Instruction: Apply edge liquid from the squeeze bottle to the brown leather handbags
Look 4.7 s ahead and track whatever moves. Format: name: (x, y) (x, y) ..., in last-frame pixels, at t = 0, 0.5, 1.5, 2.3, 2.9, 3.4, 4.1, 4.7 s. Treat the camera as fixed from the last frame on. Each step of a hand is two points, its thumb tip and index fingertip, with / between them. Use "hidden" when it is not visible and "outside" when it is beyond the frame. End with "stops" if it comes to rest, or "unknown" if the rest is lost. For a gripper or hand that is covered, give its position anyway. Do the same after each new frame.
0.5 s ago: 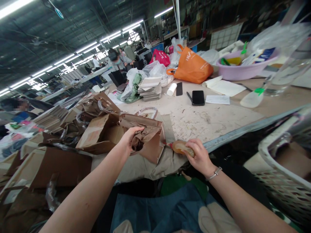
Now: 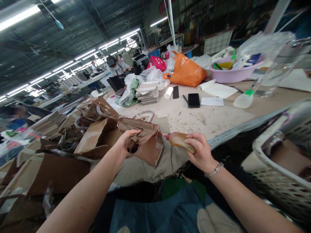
amber squeeze bottle with red nozzle: (180, 140) (180, 136) (181, 140) (183, 139) (181, 141) (182, 142) (180, 144) (177, 149)
right hand: (187, 146)/(184, 141) (187, 142)/(185, 137) (188, 144)/(186, 138) (186, 141)/(187, 136) (187, 144)/(185, 139) (188, 146)/(185, 141) (184, 145)/(183, 140) (182, 150)/(179, 145)

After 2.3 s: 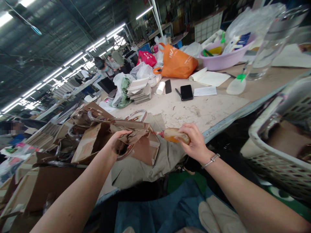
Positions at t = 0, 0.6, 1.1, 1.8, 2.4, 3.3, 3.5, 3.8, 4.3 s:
amber squeeze bottle with red nozzle: (174, 136) (174, 138) (174, 139) (174, 141) (171, 146) (174, 144) (175, 142) (175, 145) (175, 144)
right hand: (178, 138)/(178, 132) (180, 140)/(177, 136) (181, 142)/(177, 138) (177, 142)/(175, 137) (176, 146)/(172, 142) (174, 141)/(176, 136) (174, 140)/(177, 136) (174, 142)/(176, 137) (175, 142)/(176, 138)

